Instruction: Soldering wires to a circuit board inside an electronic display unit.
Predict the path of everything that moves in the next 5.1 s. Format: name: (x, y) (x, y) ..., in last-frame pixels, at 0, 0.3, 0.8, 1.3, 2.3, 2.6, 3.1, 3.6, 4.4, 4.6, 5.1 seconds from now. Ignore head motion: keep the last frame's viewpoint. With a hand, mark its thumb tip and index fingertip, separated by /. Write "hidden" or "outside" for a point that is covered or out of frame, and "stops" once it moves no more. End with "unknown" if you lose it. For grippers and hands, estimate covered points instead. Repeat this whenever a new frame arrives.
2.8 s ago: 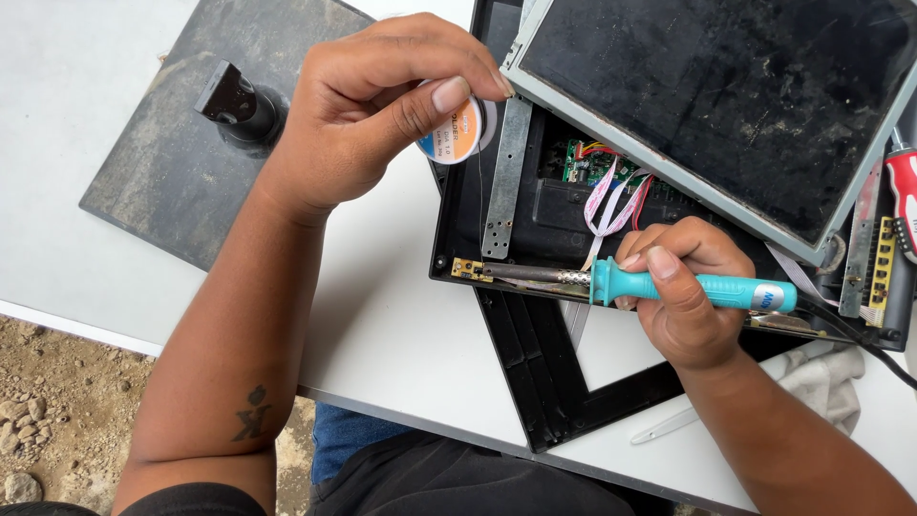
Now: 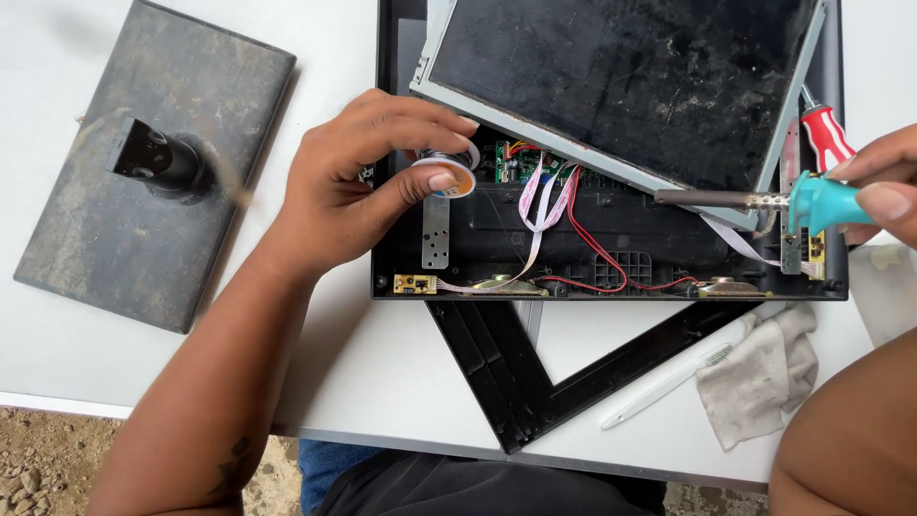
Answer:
turquoise soldering iron: (831, 204) (749, 229) (708, 174) (697, 183) (633, 209) (632, 210) (633, 214) (631, 215) (615, 217) (607, 221) (606, 225)
solder wire spool with orange label: (446, 168) (447, 169) (412, 126) (394, 110) (401, 104) (399, 105) (392, 102) (396, 105) (398, 110) (399, 112) (410, 132)
left hand: (450, 170)/(460, 150) (449, 167)/(458, 162) (405, 120)/(410, 115) (392, 104)/(395, 102) (413, 115)/(410, 110) (408, 115)/(405, 114) (404, 110)/(402, 111) (408, 113)/(406, 114) (413, 120)/(413, 118) (414, 123)/(414, 121) (416, 139)/(431, 134)
right hand: (862, 188)/(839, 164) (738, 235)/(705, 193) (729, 135)/(687, 150) (718, 146)/(679, 157) (627, 201)/(613, 183) (626, 204)/(614, 186) (627, 205)/(614, 186) (625, 205)/(612, 188) (605, 213)/(597, 195) (593, 219)/(590, 199) (593, 223)/(589, 204)

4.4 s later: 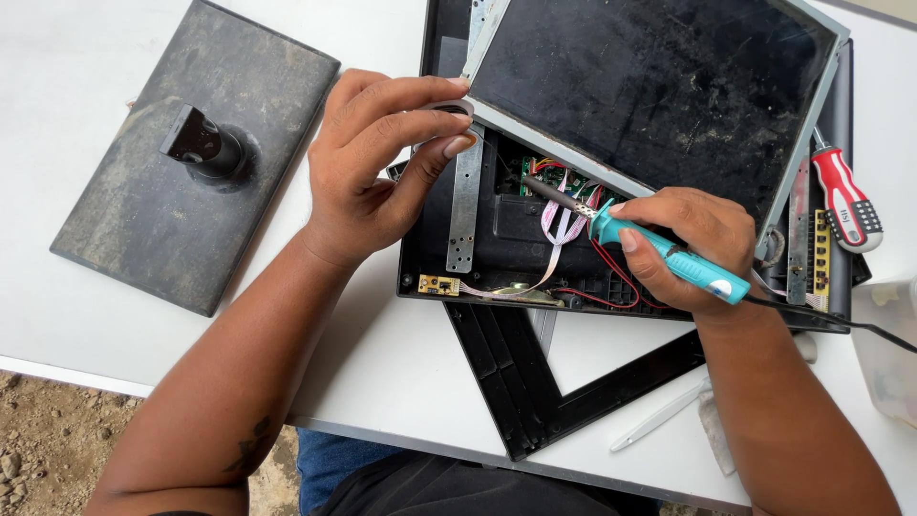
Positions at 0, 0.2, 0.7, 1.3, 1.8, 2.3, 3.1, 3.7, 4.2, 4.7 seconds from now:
turquoise soldering iron: (635, 236) (627, 240) (625, 243) (626, 244) (626, 245) (701, 236) (701, 233) (752, 169) (758, 253) outside
solder wire spool with orange label: (449, 120) (449, 122) (457, 141) (461, 143) (459, 142) (459, 140) (461, 140) (462, 142) (462, 141) (477, 169)
left hand: (461, 130)/(461, 128) (462, 133)/(462, 131) (463, 148)/(477, 144) (469, 155)/(484, 147) (474, 156)/(484, 146) (471, 154)/(482, 144) (473, 154)/(483, 146) (475, 155)/(485, 149) (471, 152)/(483, 147) (480, 176)/(502, 172)
right hand: (626, 232)/(618, 215) (614, 236)/(611, 218) (614, 240)/(610, 223) (613, 241)/(610, 224) (612, 241)/(609, 225) (728, 228)/(704, 219) (730, 213)/(709, 218) (729, 196)/(773, 178) (843, 285)/outside outside

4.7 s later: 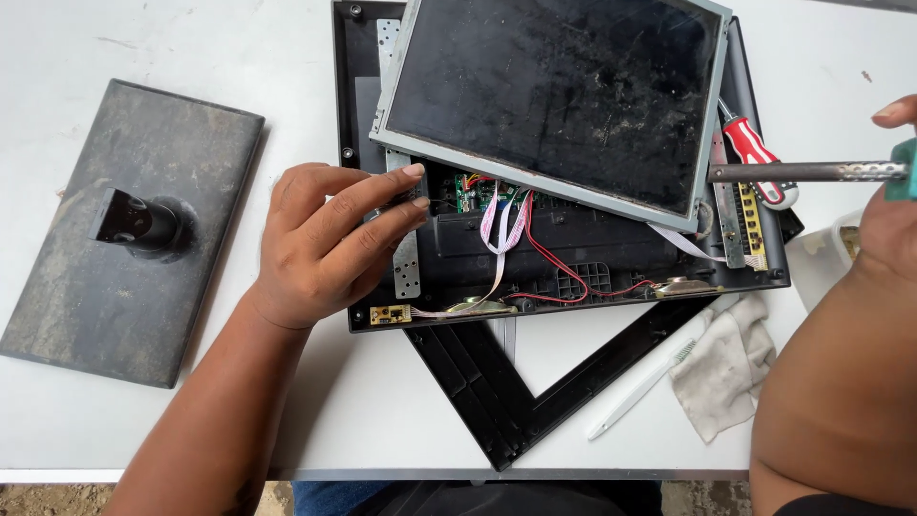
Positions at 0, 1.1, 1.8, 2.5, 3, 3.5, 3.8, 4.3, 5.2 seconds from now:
turquoise soldering iron: (896, 172) (757, 210) (596, 143) (628, 153) (649, 156) (696, 150) (730, 129) (719, 126) (892, 113)
metal-framed LCD panel: (555, 95) (555, 95) (555, 95) (558, 71) (558, 60) (577, 63) (574, 58) (566, 54) (737, 34)
left hand: (399, 211)/(419, 203) (373, 226)/(376, 211) (467, 273)/(481, 261) (467, 280)/(488, 267) (480, 278)/(489, 270) (477, 279)/(493, 257) stops
right hand: outside/(909, 115) (734, 232)/(715, 165) (560, 226)/(585, 184) (590, 193)/(608, 191) (619, 181)/(614, 184) (631, 183)/(653, 192) (649, 166)/(688, 177) (625, 155)/(679, 178) (767, 102)/(814, 158)

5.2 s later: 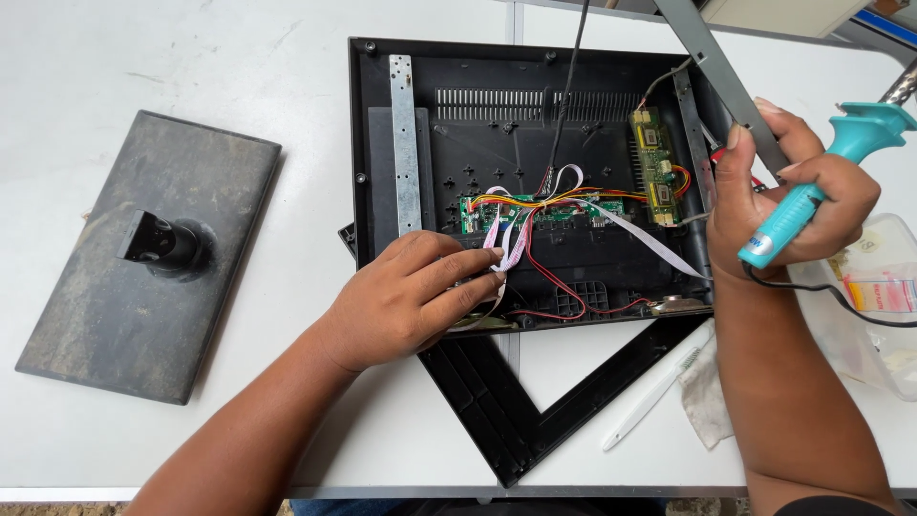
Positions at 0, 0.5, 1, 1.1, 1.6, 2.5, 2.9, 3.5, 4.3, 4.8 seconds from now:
turquoise soldering iron: (857, 138) (852, 138) (824, 143) (812, 144) (799, 141) (744, 153) (702, 155) (633, 157) (781, 170) (848, 198)
metal-framed LCD panel: (716, 69) (695, 70) (638, 58) (605, 60) (594, 60) (564, 79) (555, 81) (541, 90) (550, 96) (550, 96)
left hand: (482, 294)/(497, 276) (480, 292)/(496, 276) (478, 295)/(497, 277) (480, 294)/(497, 277) (481, 293)/(498, 276) (489, 297)/(492, 273) (490, 297)/(495, 273) (487, 298)/(492, 274) (489, 276)/(496, 261) (510, 195)/(515, 182)
right hand: (747, 128)/(792, 178) (741, 131)/(792, 181) (695, 152)/(761, 187) (685, 154)/(751, 187) (672, 161)/(741, 187) (630, 178)/(690, 198) (609, 180)/(658, 197) (574, 203)/(603, 180) (798, 183)/(747, 145) (810, 221)/(806, 179)

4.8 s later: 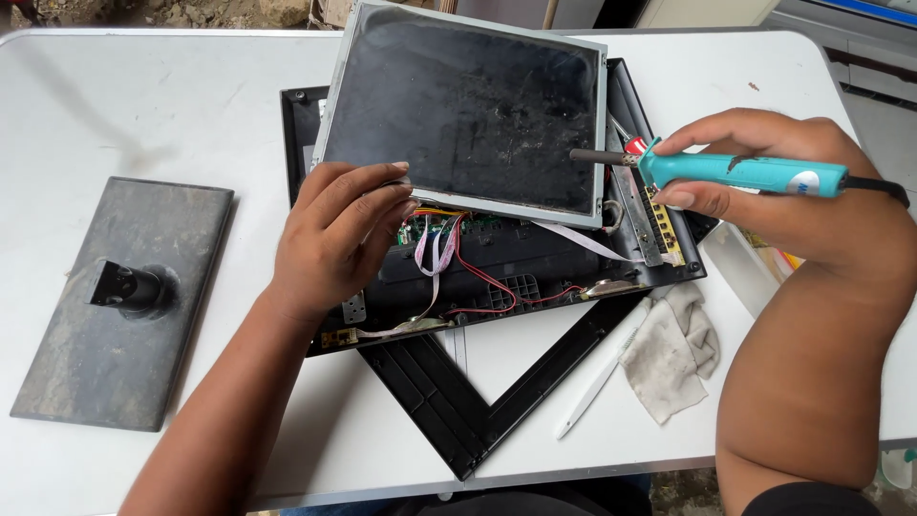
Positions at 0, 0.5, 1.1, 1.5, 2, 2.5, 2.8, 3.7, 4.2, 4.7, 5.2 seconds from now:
turquoise soldering iron: (702, 168) (583, 215) (575, 234) (562, 256) (551, 251) (561, 236) (565, 230) (565, 234) (570, 247) (566, 246) (558, 248)
left hand: (405, 206)/(406, 193) (408, 222)/(404, 208) (415, 227)/(418, 219) (418, 234)/(424, 224) (421, 235)/(426, 225) (421, 231)/(422, 223) (421, 232)/(423, 223) (417, 226)/(417, 219) (414, 223)/(417, 214) (412, 221)/(415, 214) (421, 232)/(420, 227)
right hand: (674, 193)/(668, 156) (568, 238)/(555, 201) (561, 236)/(577, 226) (559, 252)/(569, 247) (540, 246)/(552, 242) (557, 223)/(565, 230) (562, 210)/(570, 222) (557, 218)/(562, 224) (563, 232)/(571, 236) (559, 234)/(568, 238) (548, 236)/(557, 239)

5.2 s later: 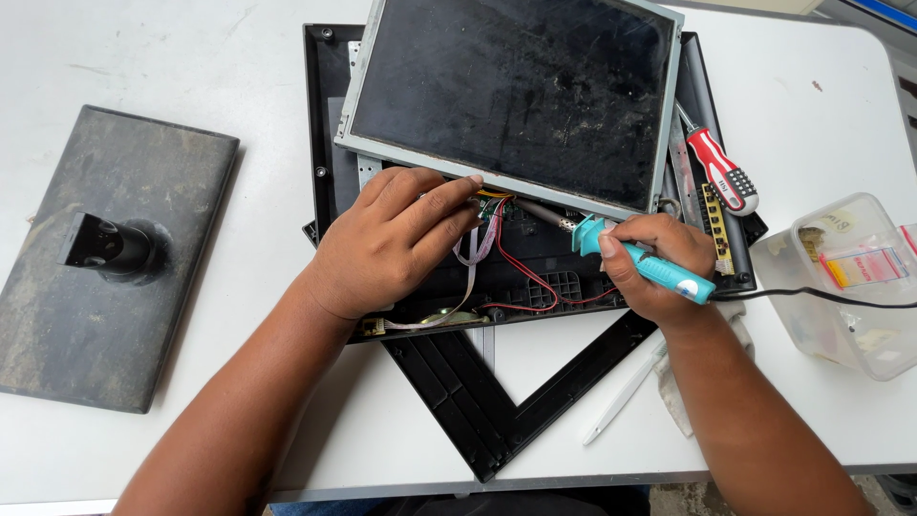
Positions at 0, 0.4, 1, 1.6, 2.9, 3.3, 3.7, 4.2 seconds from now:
turquoise soldering iron: (612, 247) (605, 174) (617, 187) (615, 190) (731, 169) (722, 164) (660, 172) (661, 164)
right hand: (604, 232)/(611, 236) (585, 144)/(612, 176) (605, 149)/(621, 187) (605, 149)/(618, 188) (775, 117)/(749, 125) (689, 190)/(679, 119) (589, 225)/(628, 211) (595, 222)/(634, 202)

